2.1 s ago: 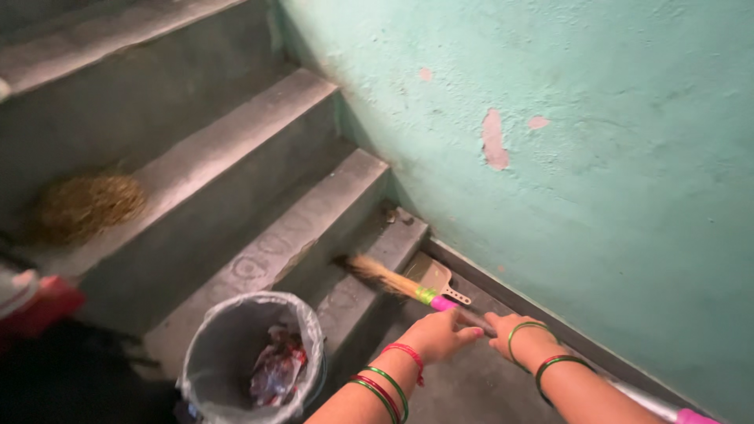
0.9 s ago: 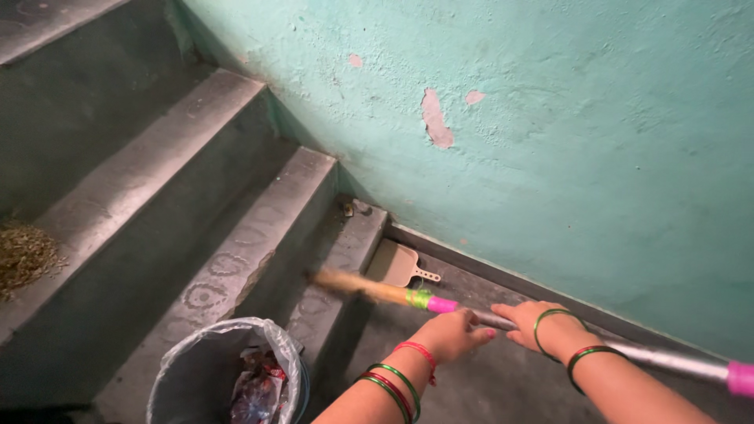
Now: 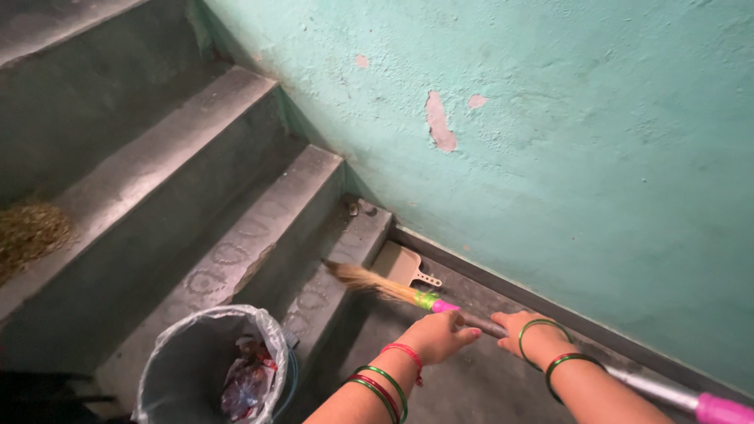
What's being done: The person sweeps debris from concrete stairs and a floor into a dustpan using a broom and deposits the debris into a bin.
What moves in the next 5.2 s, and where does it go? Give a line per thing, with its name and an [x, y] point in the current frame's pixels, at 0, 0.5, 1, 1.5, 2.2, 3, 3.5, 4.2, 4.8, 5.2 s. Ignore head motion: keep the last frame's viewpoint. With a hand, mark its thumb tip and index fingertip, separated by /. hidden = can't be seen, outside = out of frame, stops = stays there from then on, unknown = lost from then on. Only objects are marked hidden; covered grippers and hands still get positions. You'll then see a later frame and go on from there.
grass broom with metal handle and pink grip: [478, 322] [463, 320] [387, 322] [336, 338] [356, 325] [341, 302] [345, 290] [348, 278] [418, 295] [455, 282]
small clear plastic cup: [368, 208] [368, 208] [368, 208] [368, 208] [368, 208] [368, 208] [368, 208] [387, 220] hidden hidden
left hand: [477, 334]/[459, 321] [468, 343]/[448, 333] [377, 333]/[371, 324] [317, 350]/[316, 346] [303, 329]/[303, 326] [303, 322]/[306, 320] [306, 312]/[307, 312] [311, 307]/[313, 307] [375, 308]/[367, 306] [397, 325]/[385, 323]
right hand: [502, 344]/[493, 315] [474, 347]/[475, 325] [384, 339]/[384, 336] [337, 359]/[339, 352] [346, 339]/[356, 325] [333, 316]/[344, 302] [336, 303]/[348, 291] [342, 285]/[351, 282] [434, 328]/[430, 295] [471, 305]/[467, 287]

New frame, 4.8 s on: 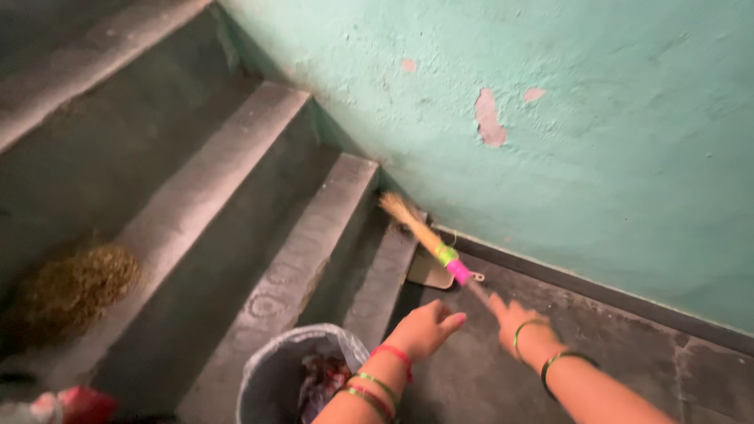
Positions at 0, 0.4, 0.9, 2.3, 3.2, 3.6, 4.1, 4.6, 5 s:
grass broom with metal handle and pink grip: [485, 298] [515, 280] [542, 277] [426, 315] [414, 334] [432, 342] [431, 342] [426, 360] [428, 335]
left hand: [463, 319]/[446, 317] [488, 334]/[467, 332] [523, 318]/[499, 319] [456, 349]/[443, 349] [386, 396]/[376, 389] [394, 396]/[386, 391] [404, 398]/[393, 393] [407, 400]/[396, 394] [411, 383]/[404, 379]
right hand: [511, 330]/[497, 296] [536, 302]/[527, 283] [575, 303]/[551, 272] [429, 332]/[430, 313] [410, 340]/[413, 340] [426, 352]/[430, 350] [428, 361]/[438, 345] [425, 372]/[438, 357] [422, 357]/[440, 330]

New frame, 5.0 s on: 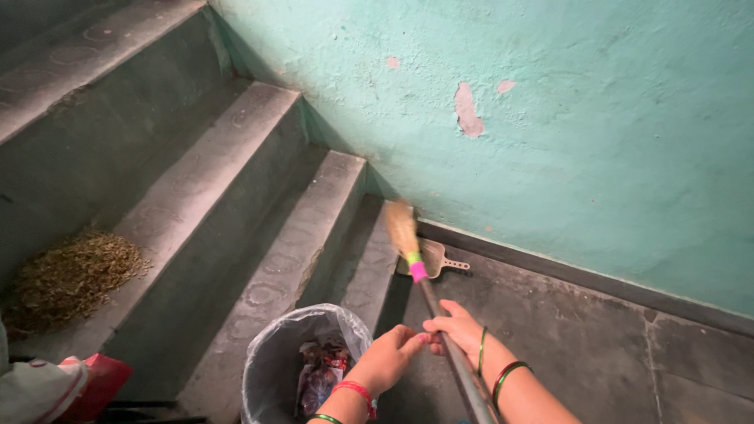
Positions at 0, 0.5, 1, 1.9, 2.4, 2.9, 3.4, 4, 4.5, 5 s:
grass broom with metal handle and pink grip: [434, 305] [433, 307] [410, 296] [405, 269] [423, 281] [426, 296] [414, 294] [421, 286] [454, 301] [565, 283]
left hand: [423, 339]/[415, 340] [412, 332]/[404, 334] [406, 326]/[399, 328] [390, 307]/[385, 315] [397, 313]/[392, 317] [404, 321]/[398, 324] [413, 324]/[407, 328] [426, 325]/[420, 330] [442, 334]/[429, 329] [567, 303]/[548, 270]
right hand: [430, 324]/[444, 302] [434, 318]/[437, 321] [413, 305]/[416, 302] [405, 288]/[414, 277] [414, 288]/[414, 298] [424, 307]/[428, 308] [418, 304]/[419, 308] [427, 297]/[433, 289] [453, 307]/[455, 313] [604, 236]/[582, 269]

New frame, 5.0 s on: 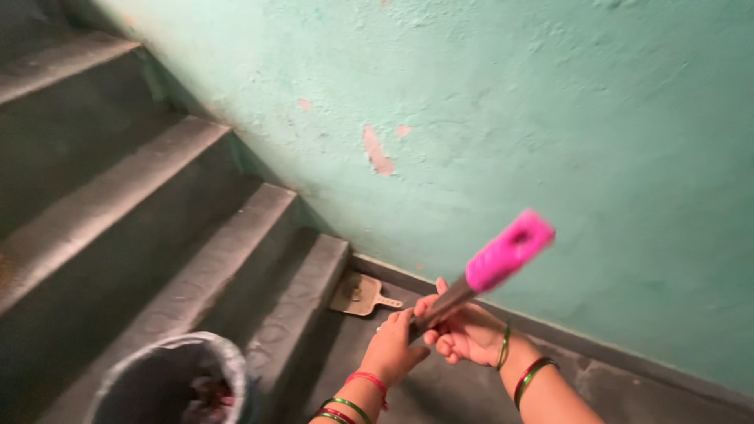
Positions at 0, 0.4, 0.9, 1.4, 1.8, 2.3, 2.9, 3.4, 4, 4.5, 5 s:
grass broom with metal handle and pink grip: [417, 327] [427, 304] [362, 295] [334, 298] [316, 301] [315, 301] [316, 301] [321, 300] [329, 314] [246, 395] outside
beige plastic dustpan: [359, 296] [359, 296] [359, 296] [359, 296] [355, 288] [351, 288] [351, 283] [349, 284] [367, 297] [268, 304] [204, 372]
small yellow matchbox: [356, 293] [356, 293] [356, 293] [356, 293] [356, 293] [350, 286] [349, 281] [363, 289] [387, 300] [294, 307] [257, 359]
small clear plastic cup: hidden hidden hidden [360, 271] [360, 271] [352, 270] [347, 269] [353, 273] [370, 278] [272, 296] hidden
left hand: [427, 348]/[416, 313] [448, 306]/[430, 304] [374, 287]/[361, 294] [342, 290]/[331, 294] [324, 296]/[314, 302] [324, 297]/[315, 304] [324, 297]/[315, 305] [330, 297]/[320, 303] [338, 306]/[328, 316] [259, 378]/[247, 388] outside
right hand: [442, 281]/[423, 315] [459, 282]/[451, 293] [426, 292]/[430, 293] [394, 299]/[399, 294] [375, 297]/[378, 284] [385, 308]/[386, 293] [383, 297]/[384, 290] [385, 296]/[384, 289] [417, 304]/[413, 295] [336, 306]/[327, 298] [249, 356]/[232, 354]

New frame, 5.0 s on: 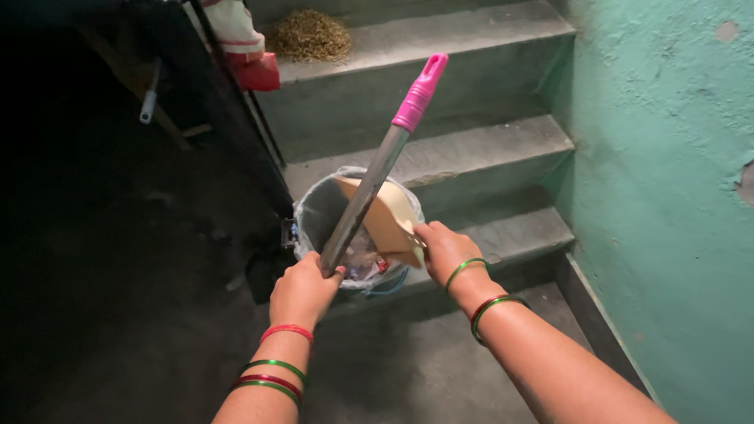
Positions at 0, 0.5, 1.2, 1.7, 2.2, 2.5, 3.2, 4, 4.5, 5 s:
grass broom with metal handle and pink grip: [323, 270] [308, 271] [336, 278] [345, 299] [345, 320] [348, 327] [481, 344] outside outside outside
beige plastic dustpan: [386, 221] [368, 214] [413, 189] [466, 294] [414, 289] [419, 302] [462, 373] outside outside outside
small yellow matchbox: [422, 259] [346, 264] [346, 264] [346, 264] [346, 264] [346, 264] [346, 264] hidden hidden hidden
left hand: [343, 268]/[321, 271] [328, 266]/[311, 265] [358, 277]/[339, 276] [369, 301]/[356, 299] [368, 323]/[350, 316] [371, 332]/[358, 319] [509, 379]/[495, 282] outside/[565, 380] outside/[478, 394] [416, 413]/[401, 387]
right hand: [426, 247]/[416, 231] [420, 251]/[409, 238] [470, 231]/[472, 219] [506, 297]/[505, 289] [456, 292]/[450, 287] [461, 303]/[461, 295] [511, 309]/[513, 293] outside/[665, 421] outside outside

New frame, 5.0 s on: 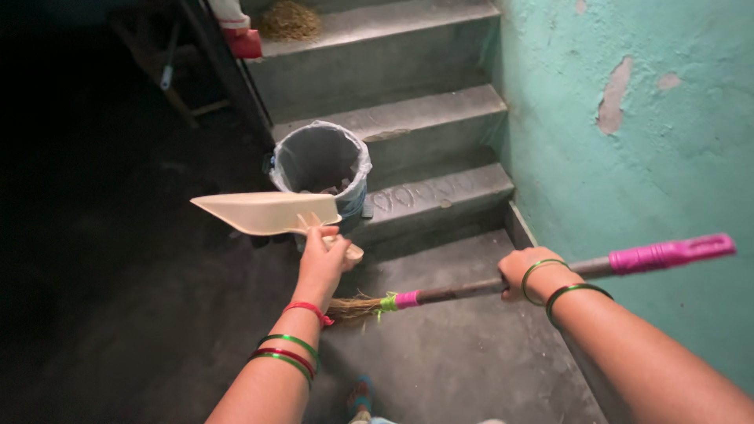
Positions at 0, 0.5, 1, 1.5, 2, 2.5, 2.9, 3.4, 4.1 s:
grass broom with metal handle and pink grip: [471, 289] [478, 306] [470, 369] [461, 414] [493, 329] [539, 391] [537, 328] [512, 347] [464, 341]
beige plastic dustpan: [278, 214] [301, 270] [286, 330] [287, 359] [334, 316] [374, 286] [373, 280] [326, 291] [330, 209]
left hand: [345, 238]/[338, 229] [309, 325]/[263, 300] [311, 389]/[273, 368] [307, 407]/[274, 384] [345, 361]/[323, 330] [383, 331]/[364, 301] [380, 324]/[361, 296] [343, 333]/[320, 308] [328, 255]/[330, 242]
right hand: [508, 300]/[515, 287] [522, 311]/[515, 298] [532, 347]/[508, 338] [502, 402]/[489, 390] [531, 339]/[527, 326] [588, 385]/[568, 366] [581, 342]/[573, 331] [561, 348]/[555, 333] [515, 360]/[506, 342]

